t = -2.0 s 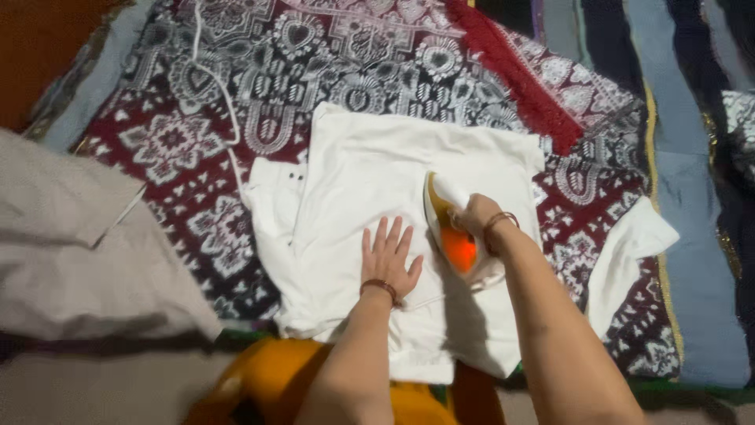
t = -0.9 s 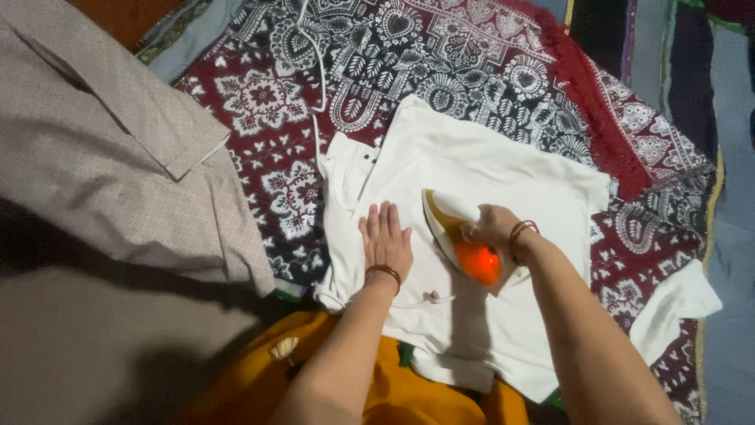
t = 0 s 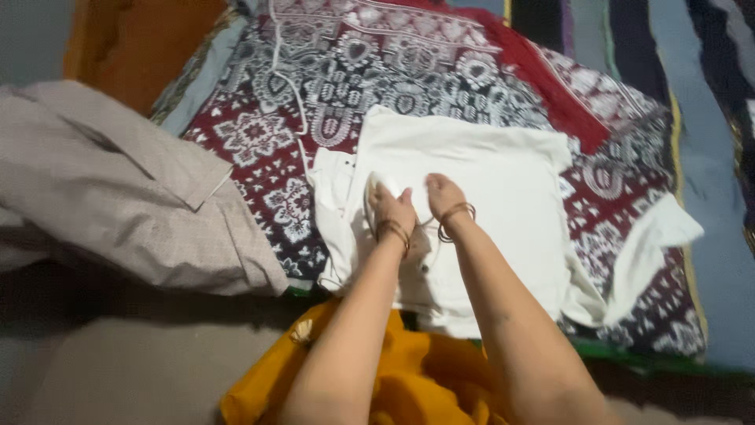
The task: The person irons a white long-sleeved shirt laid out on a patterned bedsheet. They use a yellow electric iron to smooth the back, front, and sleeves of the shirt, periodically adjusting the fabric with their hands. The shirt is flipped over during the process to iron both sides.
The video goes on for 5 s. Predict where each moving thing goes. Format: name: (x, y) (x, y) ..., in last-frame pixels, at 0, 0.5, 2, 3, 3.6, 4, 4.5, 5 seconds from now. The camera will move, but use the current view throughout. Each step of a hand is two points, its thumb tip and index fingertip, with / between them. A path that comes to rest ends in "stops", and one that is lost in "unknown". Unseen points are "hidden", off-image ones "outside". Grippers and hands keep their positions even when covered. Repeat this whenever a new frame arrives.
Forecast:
yellow and white electric iron: (386, 213) (372, 240) (408, 198) (414, 219) (422, 228) (399, 228) (387, 195) (387, 190)
left hand: (404, 191)/(376, 183) (377, 221)/(363, 199) (415, 179)/(403, 160) (421, 202)/(411, 181) (429, 208)/(419, 186) (406, 212)/(397, 191) (390, 179)/(380, 159) (389, 177)/(379, 157)
right hand: (426, 183)/(425, 183) (462, 269)/(479, 253) (468, 275)/(482, 258) stops

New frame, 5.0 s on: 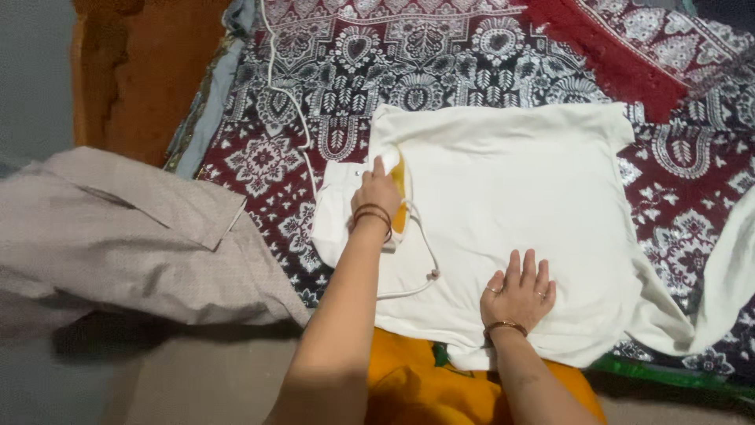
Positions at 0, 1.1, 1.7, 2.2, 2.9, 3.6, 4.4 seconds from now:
yellow and white electric iron: (392, 192) (267, 204) stops
white long-sleeved shirt: (498, 233) (498, 233) (480, 253) (476, 292) (510, 399) outside outside
left hand: (388, 180)/(376, 159) (267, 223)/(277, 223) (411, 320)/(416, 314) (440, 359)/(435, 331) outside/(344, 366) (425, 326)/(422, 282) unknown
right hand: (500, 275)/(515, 253) (508, 274)/(525, 250) (412, 342)/(423, 296) (574, 243)/(552, 210) unknown

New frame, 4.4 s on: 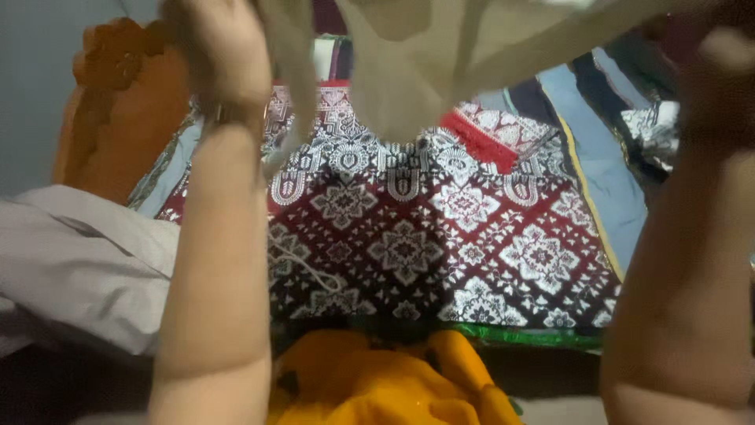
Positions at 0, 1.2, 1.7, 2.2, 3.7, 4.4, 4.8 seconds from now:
yellow and white electric iron: (217, 250) (217, 250) (217, 250) (217, 250) (217, 250) (229, 236) (239, 245)
white long-sleeved shirt: (425, 47) (399, 209) (391, 215) (390, 210) (377, 216) (396, 216) (396, 216)
right hand: (558, 90)/(559, 75) (462, 272)/(459, 274) (496, 307)/(495, 304) (519, 240)/(529, 234) (443, 271)/(466, 257) (288, 281)/(291, 248) (266, 265)/(272, 240)

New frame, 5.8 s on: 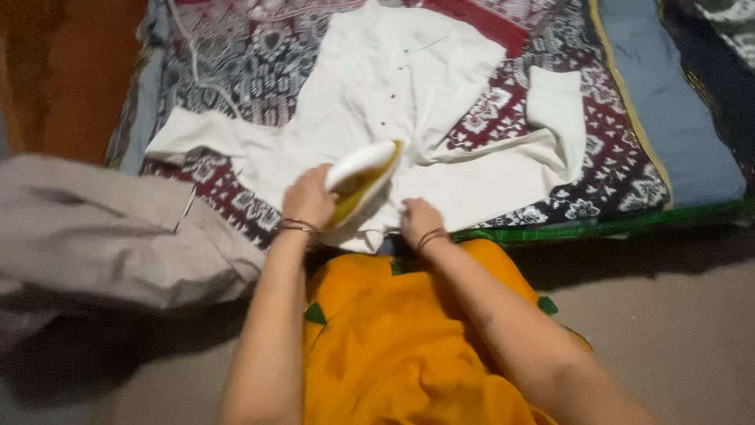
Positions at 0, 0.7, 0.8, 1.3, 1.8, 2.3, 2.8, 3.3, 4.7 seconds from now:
yellow and white electric iron: (357, 187) (391, 183) (378, 182) (377, 183) (400, 174) (408, 190) (421, 202) (432, 203) (415, 162)
white long-sleeved shirt: (383, 130) (392, 140) (387, 138) (384, 138) (387, 126) (399, 125) stops
left hand: (334, 194)/(330, 169) (371, 196)/(370, 175) (364, 194)/(360, 173) (363, 196)/(357, 176) (390, 176)/(383, 165) (398, 179)/(394, 168) (406, 203)/(403, 183) (410, 196)/(413, 183) (410, 154)/(394, 148)
right hand: (405, 213)/(403, 202) (512, 181)/(526, 189) (511, 178)/(518, 181) (465, 117)/(473, 114) (432, 234)/(430, 219) (449, 236)/(451, 237) (467, 216)/(477, 214) (492, 201)/(496, 210) (445, 212)/(459, 191)

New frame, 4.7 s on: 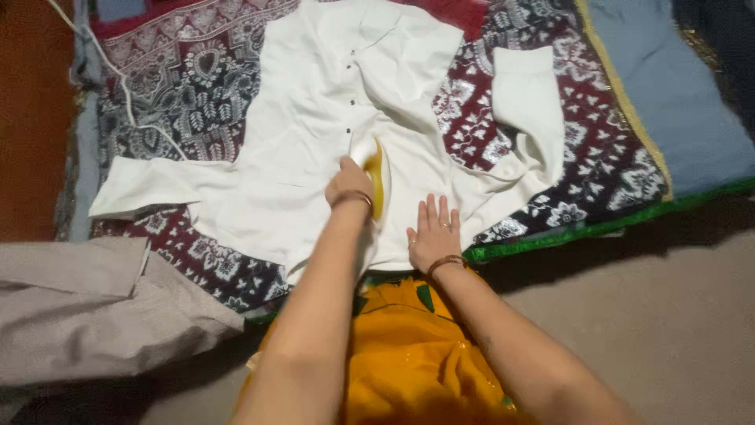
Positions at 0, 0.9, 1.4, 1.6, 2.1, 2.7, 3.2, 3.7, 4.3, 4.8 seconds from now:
yellow and white electric iron: (368, 181) (421, 219) (451, 218) (484, 198) (503, 200) (516, 210) (507, 226) (460, 223) (406, 218) (422, 190)
white long-sleeved shirt: (348, 142) (347, 148) (358, 146) (359, 147) (366, 143) (353, 146) (359, 141) (355, 145) (345, 141) (330, 147)
left hand: (362, 172)/(345, 166) (402, 209)/(398, 196) (438, 208)/(432, 194) (469, 191)/(466, 175) (484, 193)/(481, 179) (499, 203)/(497, 189) (485, 204)/(495, 200) (438, 216)/(443, 198) (391, 215)/(384, 201) (410, 200)/(407, 184)
right hand: (410, 230)/(423, 203) (560, 230)/(574, 226) (543, 176)/(543, 171) (549, 177)/(548, 169) (577, 172)/(586, 177) (587, 211)/(583, 220) (590, 216)/(585, 220) (592, 216)/(587, 223) (586, 222)/(586, 227) (412, 193)/(415, 204)

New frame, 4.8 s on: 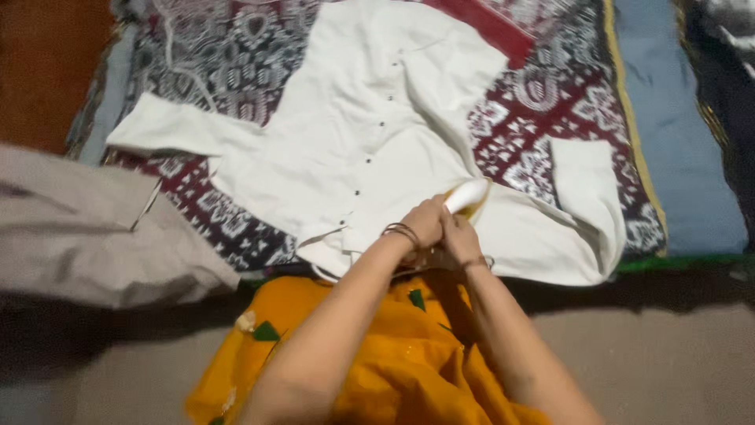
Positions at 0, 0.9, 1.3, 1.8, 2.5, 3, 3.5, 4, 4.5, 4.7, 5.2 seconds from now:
yellow and white electric iron: (454, 209) (413, 207) (347, 178) (323, 167) (292, 201) (265, 199) (337, 127) (287, 156) (291, 163) (271, 147) (321, 159)
white long-sleeved shirt: (377, 148) (368, 147) (357, 140) (365, 127) (363, 134) (372, 134) stops
left hand: (442, 215)/(440, 200) (279, 213)/(264, 218) (276, 213)/(252, 215) (251, 198)/(229, 200) (226, 183)/(198, 184) (208, 195)/(199, 194) (246, 173)/(243, 170) (238, 175)/(228, 169) (228, 178)/(207, 180) (262, 199)/(234, 208) (285, 183)/(269, 167)
right hand: (445, 209)/(443, 221) (417, 198)/(422, 196) (344, 172)/(361, 166) (314, 159)/(335, 151) (277, 192)/(297, 175) (255, 194)/(279, 187) (327, 121)/(355, 119) (274, 150)/(302, 145) (276, 153)/(300, 145) (258, 137)/(281, 131) (313, 147)/(331, 140)

